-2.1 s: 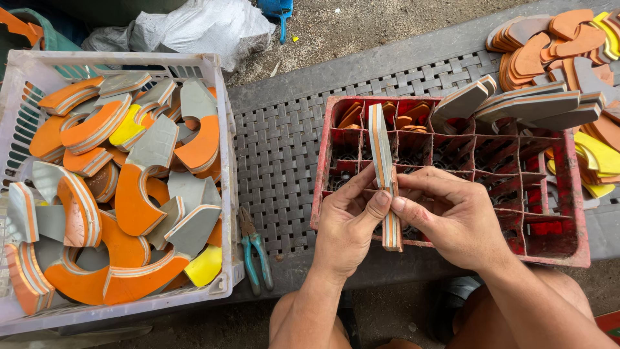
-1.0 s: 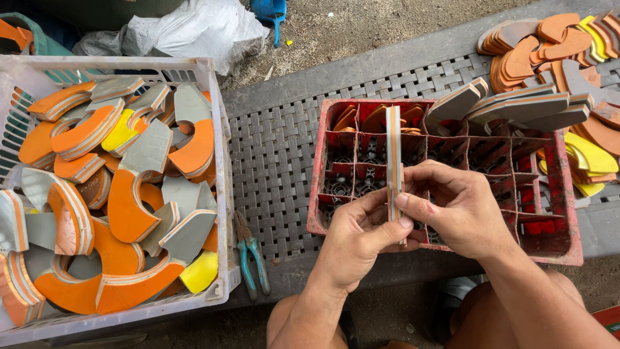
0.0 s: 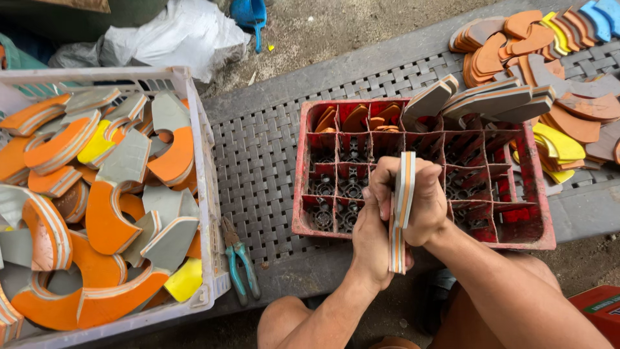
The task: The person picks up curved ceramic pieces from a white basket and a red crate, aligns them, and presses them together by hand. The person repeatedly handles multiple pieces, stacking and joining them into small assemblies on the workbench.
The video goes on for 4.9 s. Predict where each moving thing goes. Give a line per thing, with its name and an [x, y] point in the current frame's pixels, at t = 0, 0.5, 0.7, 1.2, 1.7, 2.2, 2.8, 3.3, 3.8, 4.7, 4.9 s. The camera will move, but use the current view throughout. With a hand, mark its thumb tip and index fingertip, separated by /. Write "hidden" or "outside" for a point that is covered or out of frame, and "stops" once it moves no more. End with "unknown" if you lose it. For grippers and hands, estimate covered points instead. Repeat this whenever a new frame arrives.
gray and maroon layered curved piece: [401, 211] [405, 183] [416, 184] [422, 181] [420, 174] [435, 179] [438, 173] [122, 163] [37, 280] stops
left hand: [362, 192]/[402, 208] [379, 201]/[412, 211] [393, 195]/[418, 210] [418, 218]/[390, 220] [427, 215]/[392, 221] [429, 230]/[413, 235] [437, 225]/[415, 238] [158, 223]/[203, 221] [369, 223]/[351, 230] [384, 249]/[369, 239] [392, 252]/[378, 246]
right hand: [441, 182]/[389, 202] [432, 134]/[398, 151] [476, 129]/[408, 147] [485, 132]/[407, 172] [482, 138]/[415, 159] [493, 140]/[428, 164] [501, 138]/[431, 159] [419, 126]/[407, 141] [494, 98]/[483, 122] [531, 115]/[557, 87] [524, 116]/[550, 91]

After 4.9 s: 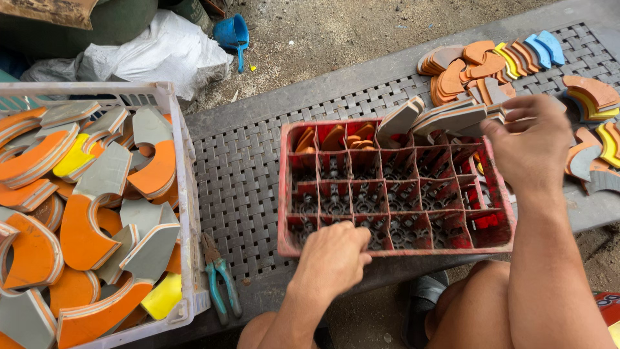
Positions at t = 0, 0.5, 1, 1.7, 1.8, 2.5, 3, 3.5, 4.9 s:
thick gray curved piece with striped edge: [398, 119] [398, 119] [398, 119] [398, 119] [391, 127] [388, 172] [316, 196] [269, 178] [412, 171]
thin pale gray curved piece: hidden hidden hidden hidden hidden [377, 159] [352, 205] [389, 227] [389, 227]
flat orange curved piece: hidden hidden hidden hidden hidden hidden hidden [355, 151] [309, 190]
left hand: [371, 261]/[358, 255] [385, 272]/[366, 265] [383, 274]/[363, 266] [384, 278]/[366, 269] [387, 278]/[368, 269] [383, 234]/[346, 187] [318, 196]/[314, 184] [286, 184]/[278, 163] [320, 199]/[311, 171]
right hand: [487, 129]/[508, 107] [464, 124]/[485, 107] [403, 127]/[414, 103] [414, 140]/[422, 127] [412, 151]/[412, 134] [409, 162]/[417, 155] [367, 214]/[357, 196] [364, 145]/[358, 140] [403, 177]/[388, 164]

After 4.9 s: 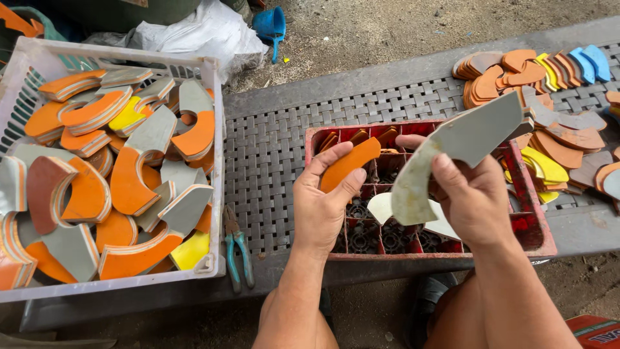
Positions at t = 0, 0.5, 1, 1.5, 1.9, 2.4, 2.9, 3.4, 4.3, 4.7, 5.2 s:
thick gray curved piece with striped edge: [455, 150] [443, 147] [421, 145] [416, 147] [411, 147] [409, 153] [409, 150] [406, 151] [436, 133] [428, 135] [423, 147]
flat orange curved piece: [349, 165] [391, 184] [391, 184] [396, 185] [395, 184] [394, 183] [399, 178] [394, 178] [407, 176] [416, 178] [423, 188]
left hand: [360, 173]/[351, 149] [401, 190]/[386, 176] [405, 187]/[386, 166] [408, 190]/[395, 169] [408, 190]/[393, 167] [407, 190]/[392, 167] [403, 199]/[397, 167] [401, 200]/[394, 171] [405, 193]/[397, 185] [422, 209]/[408, 193] [416, 219]/[413, 185]
right hand: [443, 160]/[428, 148] [418, 169]/[421, 143] [403, 176]/[407, 159] [402, 176]/[404, 154] [399, 173]/[402, 150] [395, 178]/[398, 151] [400, 170]/[406, 134] [394, 171]/[401, 136] [422, 162]/[412, 137] [428, 156]/[422, 128] [435, 163]/[406, 136]

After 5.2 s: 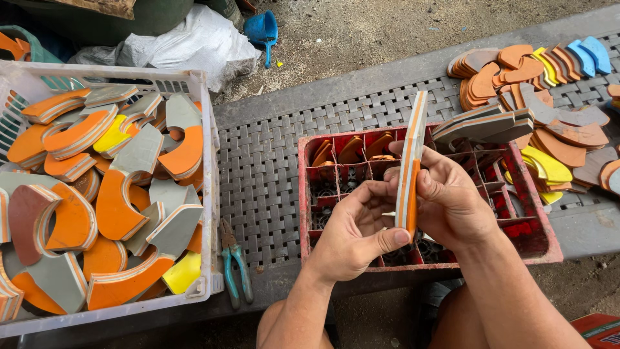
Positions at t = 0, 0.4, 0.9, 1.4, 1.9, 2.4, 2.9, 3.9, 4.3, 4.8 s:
thick gray curved piece with striped edge: [410, 160] [410, 160] [429, 161] [434, 159] [423, 197] [400, 203] [279, 161] [324, 162] [333, 163] [323, 156]
flat orange curved piece: [413, 201] [412, 199] [393, 197] [399, 201] [399, 232] [397, 244] [295, 190] [331, 197] [338, 199] [329, 192]
left hand: [406, 235]/[403, 196] [410, 238]/[403, 196] [377, 195]/[394, 193] [387, 194]/[401, 194] [388, 207]/[414, 224] [393, 204]/[415, 225] [278, 173]/[306, 163] [311, 173]/[344, 173] [318, 173]/[352, 175] [312, 171]/[342, 177]
right hand: [423, 175]/[395, 145] [421, 177]/[392, 145] [409, 191]/[402, 151] [406, 183]/[416, 154] [470, 142]/[387, 153] [422, 156]/[384, 190] [391, 148]/[390, 141] [374, 156]/[379, 150] [376, 144]/[375, 140] [404, 109]/[390, 96]

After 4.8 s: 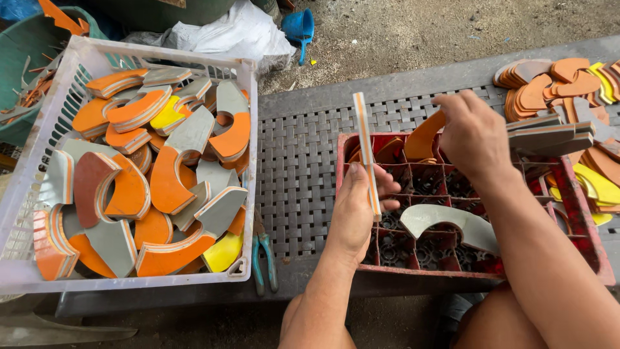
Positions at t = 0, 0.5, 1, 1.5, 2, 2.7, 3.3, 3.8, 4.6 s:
thick gray curved piece with striped edge: [367, 155] [360, 157] [413, 181] [400, 167] [405, 168] [407, 168] [420, 168] [423, 168] [404, 160]
flat orange curved piece: [370, 191] [366, 195] [403, 225] [400, 212] [404, 212] [406, 211] [413, 209] [416, 193] [404, 192]
flat orange curved piece: [424, 136] [414, 158] [427, 182] [423, 200] [419, 200] [418, 200] [426, 204] [430, 198] [417, 190]
left hand: [356, 169]/[384, 178] [352, 167]/[381, 174] [397, 186]/[431, 200] [395, 180]/[410, 173] [402, 182]/[413, 174] [404, 182]/[414, 174] [417, 188]/[417, 166] [429, 207]/[416, 161] [419, 201]/[411, 160]
right hand: [450, 117]/[439, 102] [459, 147]/[441, 141] [427, 200]/[432, 175] [426, 204]/[425, 167] [420, 195]/[416, 170] [419, 194]/[417, 170] [425, 190]/[423, 167] [426, 191]/[425, 167] [424, 233]/[416, 169]

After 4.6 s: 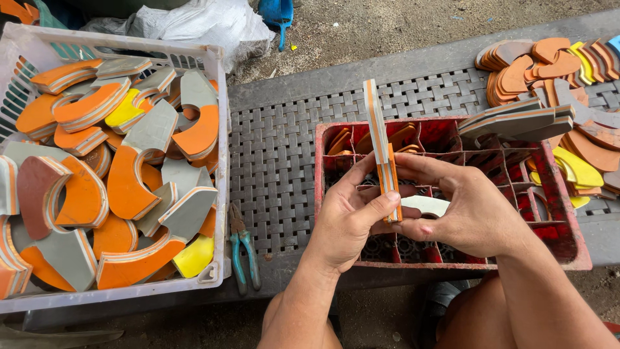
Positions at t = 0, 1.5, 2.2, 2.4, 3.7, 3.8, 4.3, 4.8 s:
thick gray curved piece with striped edge: [380, 150] [413, 146] [471, 170] [456, 196] [430, 157] [430, 167] [420, 158] [400, 154]
flat orange curved piece: [381, 184] [419, 183] [441, 197] [421, 219] [379, 186] [394, 198] [403, 194] [386, 188]
flat orange curved piece: [394, 181] [430, 184] [453, 203] [430, 225] [388, 198] [404, 208] [417, 204] [396, 199]
left hand: [394, 194]/[388, 150] [415, 199]/[404, 182] [448, 224]/[423, 205] [396, 187]/[408, 193] [337, 169]/[368, 189] [339, 169]/[386, 192] [392, 203]/[401, 212] [380, 199]/[376, 202]
right hand: [401, 226]/[394, 159] [499, 153]/[452, 135] [541, 125]/[455, 169] [494, 154]/[434, 183] [432, 161]/[415, 153] [455, 168]/[426, 154] [466, 136]/[411, 133] [401, 196]/[386, 172]

